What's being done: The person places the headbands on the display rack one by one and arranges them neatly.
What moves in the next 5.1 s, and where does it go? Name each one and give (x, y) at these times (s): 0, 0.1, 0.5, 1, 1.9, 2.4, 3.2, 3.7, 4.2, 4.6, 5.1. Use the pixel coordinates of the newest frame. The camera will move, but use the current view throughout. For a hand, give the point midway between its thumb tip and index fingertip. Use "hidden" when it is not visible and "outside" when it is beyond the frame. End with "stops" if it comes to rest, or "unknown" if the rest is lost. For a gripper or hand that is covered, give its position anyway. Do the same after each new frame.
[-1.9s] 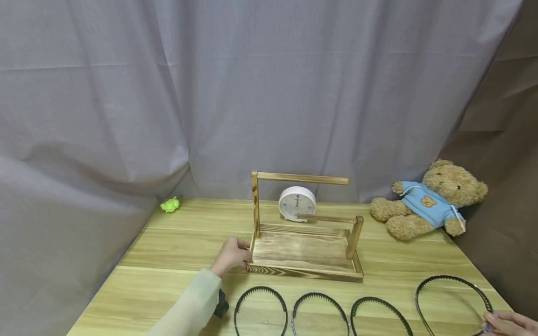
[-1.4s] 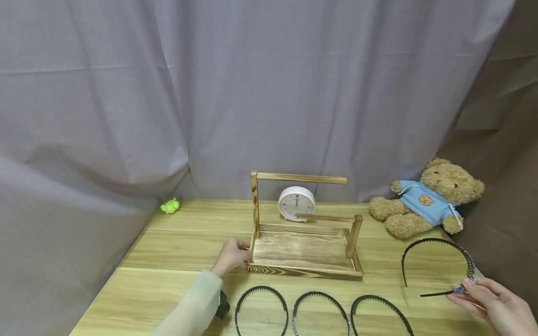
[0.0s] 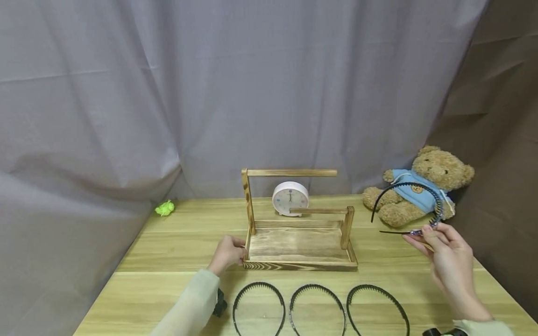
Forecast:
blue beaded headband: (419, 185) (418, 183) (406, 175) (390, 170) (366, 166) (355, 166) (336, 166) (327, 164) (319, 165) (312, 165) (305, 167)
right hand: (431, 227) (428, 225) (413, 215) (397, 210) (372, 203) (360, 202) (343, 199) (334, 199) (325, 199) (318, 199) (310, 200)

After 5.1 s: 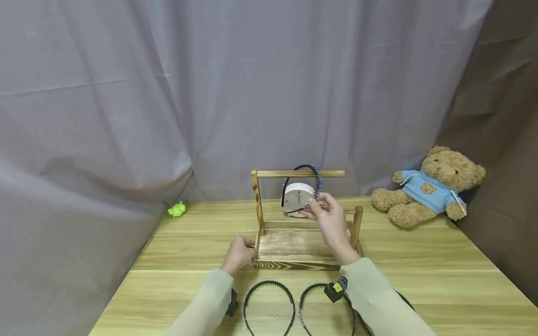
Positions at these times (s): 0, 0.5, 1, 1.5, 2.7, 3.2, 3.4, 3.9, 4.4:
blue beaded headband: (313, 168) (305, 167) (295, 170) (282, 173) (271, 178) stops
right hand: (318, 200) (309, 200) (300, 201) (289, 204) (278, 200) (287, 201) (290, 205) (304, 215) (317, 224)

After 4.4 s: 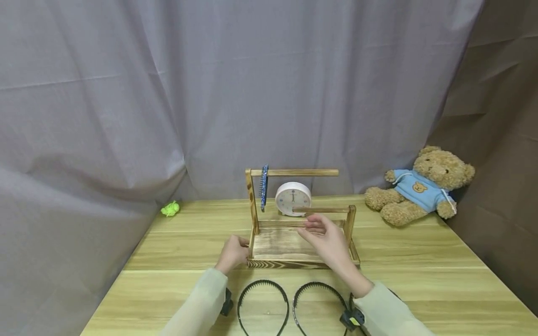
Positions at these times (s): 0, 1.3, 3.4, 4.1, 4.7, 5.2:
black toothed headband: (351, 299) (351, 299) (374, 282) (373, 259) (383, 228) (384, 213)
right hand: (311, 223) (357, 257) (416, 312) (412, 292) (416, 269) (413, 255)

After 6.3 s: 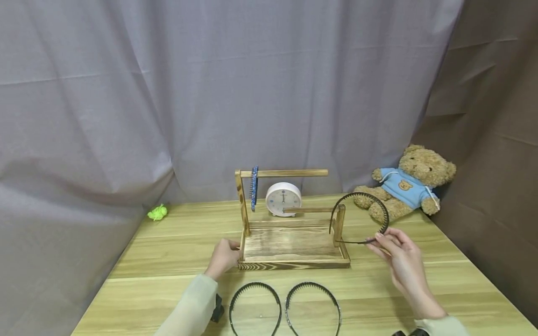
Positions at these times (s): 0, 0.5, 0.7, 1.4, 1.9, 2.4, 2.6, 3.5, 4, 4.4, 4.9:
black toothed headband: (367, 195) (369, 182) (367, 179) (360, 173) (353, 169) (346, 168) (343, 167) (330, 166) (326, 166) (323, 165) (316, 165)
right hand: (385, 234) (384, 221) (380, 218) (372, 209) (362, 204) (355, 202) (351, 201) (338, 200) (333, 199) (329, 198) (322, 198)

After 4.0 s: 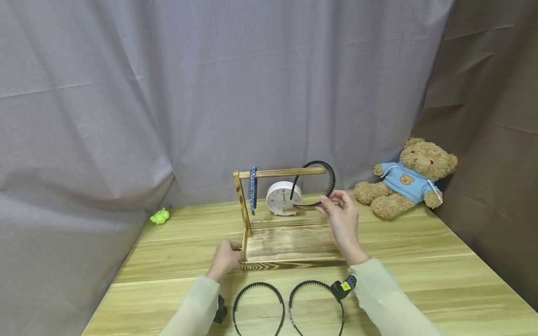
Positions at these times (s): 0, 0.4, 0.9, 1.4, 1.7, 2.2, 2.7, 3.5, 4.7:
black toothed headband: (324, 163) (321, 163) (314, 163) (305, 164) (300, 164) (289, 166) (278, 167) (269, 173) (265, 178)
right hand: (333, 196) (329, 195) (321, 196) (313, 196) (308, 197) (297, 197) (287, 196) (278, 197) (285, 201)

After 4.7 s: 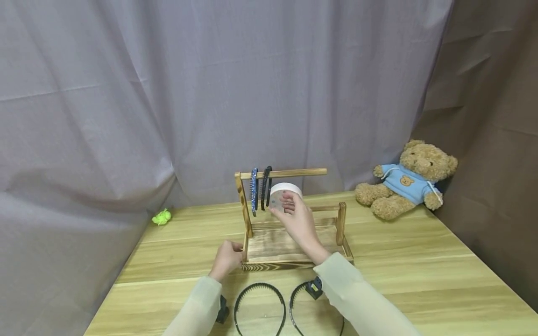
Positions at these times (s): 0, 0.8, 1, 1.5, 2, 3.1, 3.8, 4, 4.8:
black headband with silvery decoration: (301, 286) (301, 286) (301, 286) (301, 286) (301, 286) (301, 286) (304, 278) (305, 271) (302, 239)
right hand: (286, 202) (292, 223) (294, 228) (304, 241) (314, 251) (340, 285) (348, 297) (348, 297) (338, 277)

